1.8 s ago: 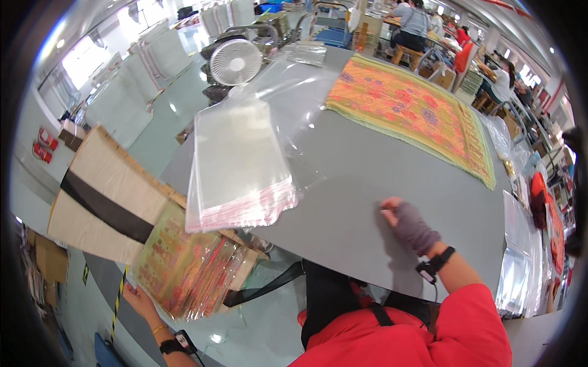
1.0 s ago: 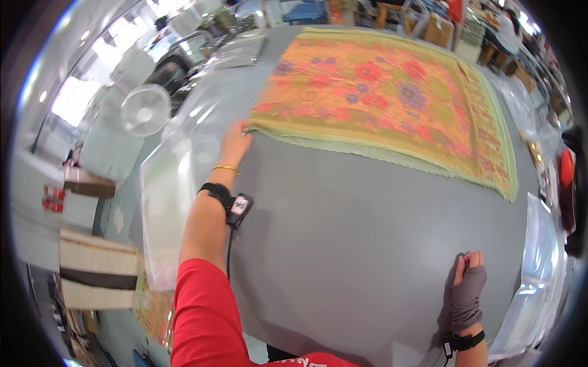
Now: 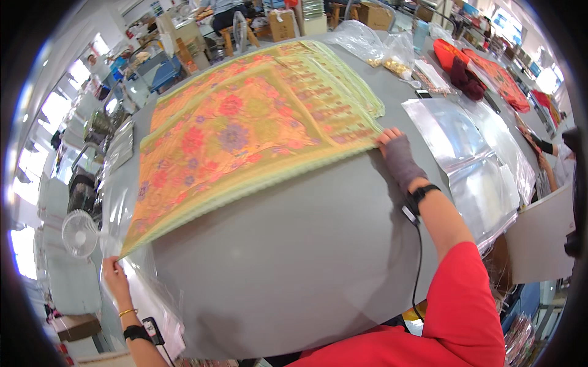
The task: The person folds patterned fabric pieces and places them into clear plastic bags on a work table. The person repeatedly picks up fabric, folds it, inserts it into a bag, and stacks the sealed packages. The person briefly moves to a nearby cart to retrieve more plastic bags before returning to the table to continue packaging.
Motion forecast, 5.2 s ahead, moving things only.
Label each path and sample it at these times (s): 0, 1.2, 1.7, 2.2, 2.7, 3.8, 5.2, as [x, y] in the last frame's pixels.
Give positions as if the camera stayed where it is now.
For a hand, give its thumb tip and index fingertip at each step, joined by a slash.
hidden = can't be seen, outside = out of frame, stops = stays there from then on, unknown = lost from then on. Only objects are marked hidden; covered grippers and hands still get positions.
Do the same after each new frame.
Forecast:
orange and green floral scarf: [237, 139] [283, 249] [250, 260] [248, 248] [198, 278] [256, 256] [239, 290]
left hand: [114, 264]/[115, 260] [148, 246]/[148, 247] [162, 297]/[155, 295] [179, 304]/[174, 308] [112, 316]/[108, 322] [280, 312]/[268, 299] [272, 356]/[263, 357]
right hand: [380, 145]/[377, 143] [429, 156]/[428, 160] [275, 190]/[262, 177] [170, 234]/[163, 232] [119, 215]/[114, 216] [260, 205]/[244, 197] [279, 254]/[272, 257]

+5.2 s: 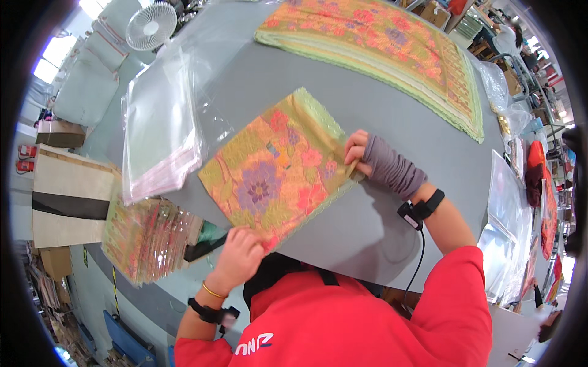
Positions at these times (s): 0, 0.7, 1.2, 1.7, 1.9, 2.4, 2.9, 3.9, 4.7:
orange and green floral scarf: [277, 172] [302, 231] [338, 188] [346, 189] [347, 191] [359, 200] [355, 202] [330, 165] [283, 148]
clear plastic bag: [161, 128] [161, 128] [161, 128] [161, 128] [161, 128] [162, 124] [172, 121] [289, 160] [284, 163]
left hand: [263, 254]/[257, 249] [227, 253]/[233, 244] [300, 135]/[292, 121] [302, 208]/[305, 183] [300, 217]/[302, 204] [165, 160]/[164, 158] [154, 114]/[153, 110] [340, 271]/[350, 249] [336, 282]/[351, 275]
right hand: [353, 165]/[347, 162] [377, 268]/[378, 263] [406, 171]/[407, 166] [382, 212]/[387, 180] [338, 177]/[334, 138] [323, 197]/[316, 185] [318, 193]/[314, 185] [288, 163]/[286, 147] [250, 148]/[256, 121]

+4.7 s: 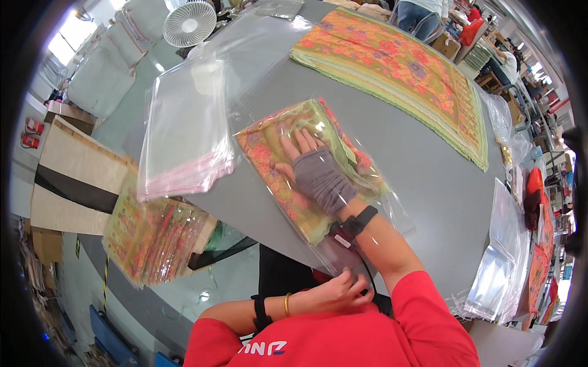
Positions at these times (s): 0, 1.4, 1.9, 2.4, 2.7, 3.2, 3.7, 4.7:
orange and green floral scarf: [308, 165] [313, 163] [323, 163] [326, 167] [322, 174] [314, 170] [308, 172] [309, 154]
clear plastic bag: [317, 179] [326, 177] [337, 189] [338, 193] [334, 192] [331, 184] [318, 183] [322, 176]
left hand: [352, 296]/[368, 290] [315, 185]/[325, 158] [335, 224]/[347, 196] [340, 233]/[352, 200] [356, 246]/[354, 234] [347, 284]/[345, 267] [352, 292]/[353, 273] [331, 217]/[339, 185]
right hand: [279, 162]/[287, 136] [345, 221]/[368, 184] [355, 268]/[352, 258] [370, 264]/[367, 254] [371, 250]/[373, 226] [335, 215]/[329, 192] [335, 197]/[336, 166] [346, 269]/[338, 266]

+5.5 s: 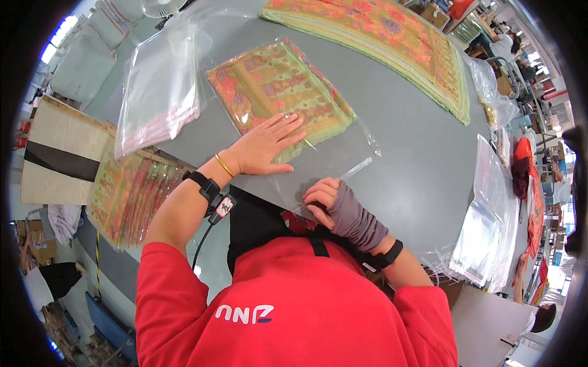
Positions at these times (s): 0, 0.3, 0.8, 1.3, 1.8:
orange and green floral scarf: [279, 99] [279, 97] [273, 72] [270, 73] outside
clear plastic bag: [289, 115] [289, 111] [277, 85] [274, 89] outside
left hand: [293, 168]/[306, 131] [296, 191]/[300, 158] [269, 179]/[266, 150] [269, 189]/[266, 160] [209, 212]/[202, 189]
right hand: [313, 208]/[312, 203] [328, 193]/[327, 180] [317, 211]/[313, 189] [340, 120]/[351, 109] [277, 31]/[277, 27]

